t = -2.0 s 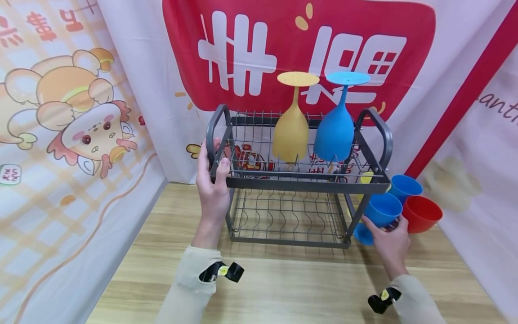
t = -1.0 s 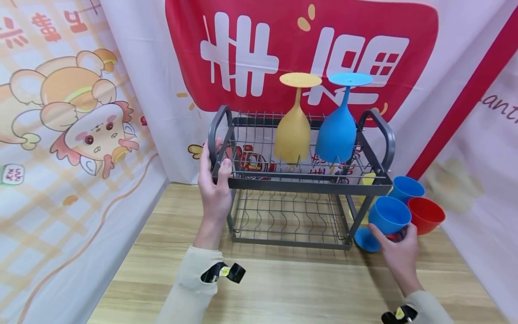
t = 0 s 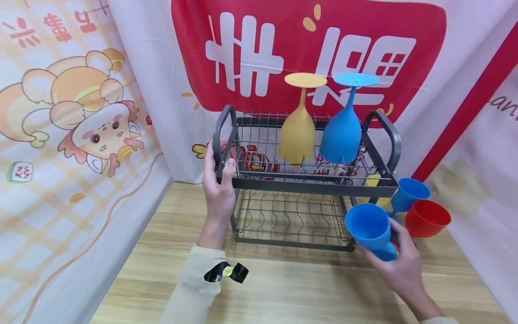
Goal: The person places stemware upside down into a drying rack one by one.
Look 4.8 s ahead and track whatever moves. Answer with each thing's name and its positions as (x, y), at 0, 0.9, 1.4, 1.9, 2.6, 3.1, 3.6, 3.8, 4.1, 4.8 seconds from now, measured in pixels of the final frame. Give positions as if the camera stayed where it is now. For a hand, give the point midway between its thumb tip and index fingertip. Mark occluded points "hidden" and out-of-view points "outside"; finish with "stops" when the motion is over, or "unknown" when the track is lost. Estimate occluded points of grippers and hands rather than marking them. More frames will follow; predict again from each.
blue plastic goblet: (373, 234) (314, 237) (306, 242) (306, 240) (303, 235) (304, 236) (300, 227) (306, 228) (307, 232) (300, 238)
left hand: (221, 148) (220, 147) (220, 147) (213, 179) (281, 226) (285, 226) (277, 220) (280, 224) (283, 235) (294, 245)
right hand: (367, 231) (307, 236) (296, 240) (297, 238) (295, 236) (295, 237) (304, 249) (304, 244) (307, 240) (296, 238)

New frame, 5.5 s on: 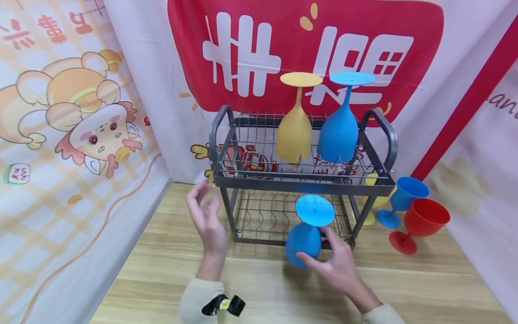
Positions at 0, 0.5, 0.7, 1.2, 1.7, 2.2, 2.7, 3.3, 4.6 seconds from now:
blue plastic goblet: (306, 238) (330, 240) (351, 243) (407, 238) (442, 181) (435, 149) (349, 135) (269, 117) (249, 126)
left hand: (211, 190) (215, 149) stops
right hand: (302, 236) (326, 237) (347, 239) (403, 234) (435, 180) (427, 145) (343, 135) (267, 115) (247, 128)

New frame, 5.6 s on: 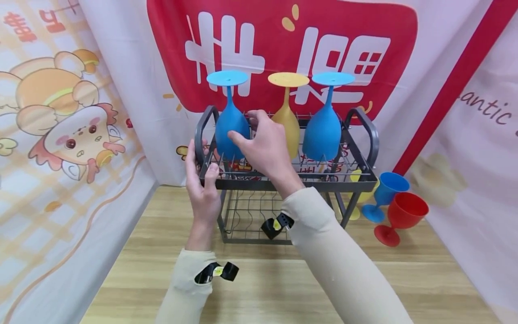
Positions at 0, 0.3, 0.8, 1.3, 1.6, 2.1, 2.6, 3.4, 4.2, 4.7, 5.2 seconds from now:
red plastic goblet: (402, 216) (402, 216) (402, 216) (402, 216) (402, 216) (402, 216) (402, 216) (397, 217) (398, 223) (382, 222) (353, 225)
right hand: (237, 123) (238, 123) (260, 147) (327, 183) (360, 192) (400, 192) (417, 209) (407, 208) (404, 214) (391, 216) (362, 218)

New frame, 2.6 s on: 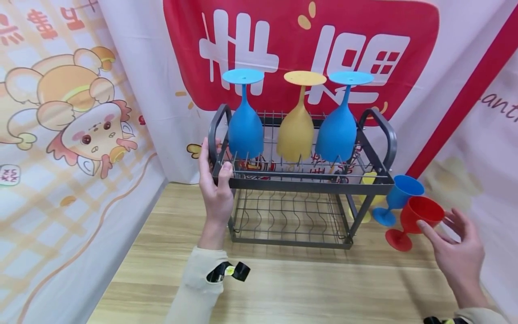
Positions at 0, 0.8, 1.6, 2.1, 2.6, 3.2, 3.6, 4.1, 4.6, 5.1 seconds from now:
red plastic goblet: (416, 220) (422, 223) (425, 229) (414, 229) (386, 231) (358, 236) (350, 239) (346, 236) (335, 236) (325, 237)
left hand: (213, 150) (213, 150) (213, 151) (213, 150) (213, 150) (213, 150) (214, 150) (213, 186) (246, 216) (297, 228)
right hand: (434, 214) (422, 212) (419, 218) (406, 220) (376, 221) (351, 227) (341, 230) (336, 231) (321, 235) (305, 238)

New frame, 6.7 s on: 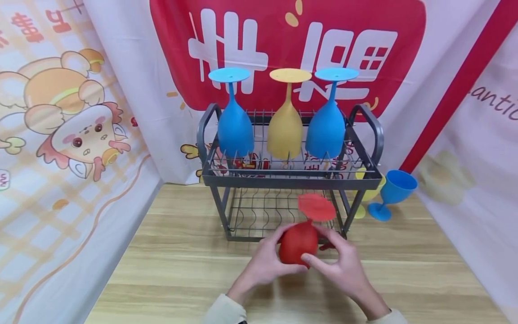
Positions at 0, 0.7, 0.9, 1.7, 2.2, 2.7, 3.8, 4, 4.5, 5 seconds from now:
red plastic goblet: (303, 238) (310, 242) (311, 243) (324, 220) (323, 213) (320, 204) (318, 195) stops
left hand: (299, 243) (239, 204) (199, 179) (204, 148) stops
right hand: (302, 239) (303, 238) (304, 238) (318, 216) (318, 208) (316, 201) (316, 195) (316, 196) (335, 225) (368, 207)

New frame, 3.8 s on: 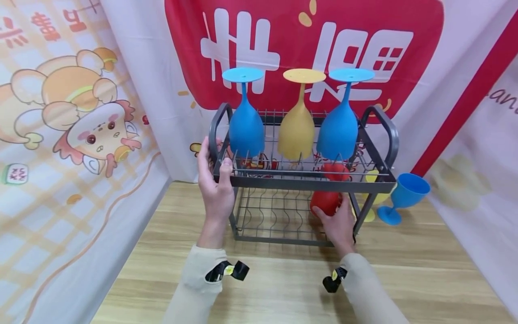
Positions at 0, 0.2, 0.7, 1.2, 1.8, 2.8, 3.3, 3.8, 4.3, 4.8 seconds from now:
yellow plastic goblet: (376, 196) (376, 196) (376, 196) (376, 196) (377, 195) (376, 196) (384, 211) (390, 227) (355, 233) (326, 234)
right hand: (324, 197) (325, 198) (344, 228) (379, 210) (378, 194) (372, 192) (382, 205) (387, 223) (353, 232) (316, 235)

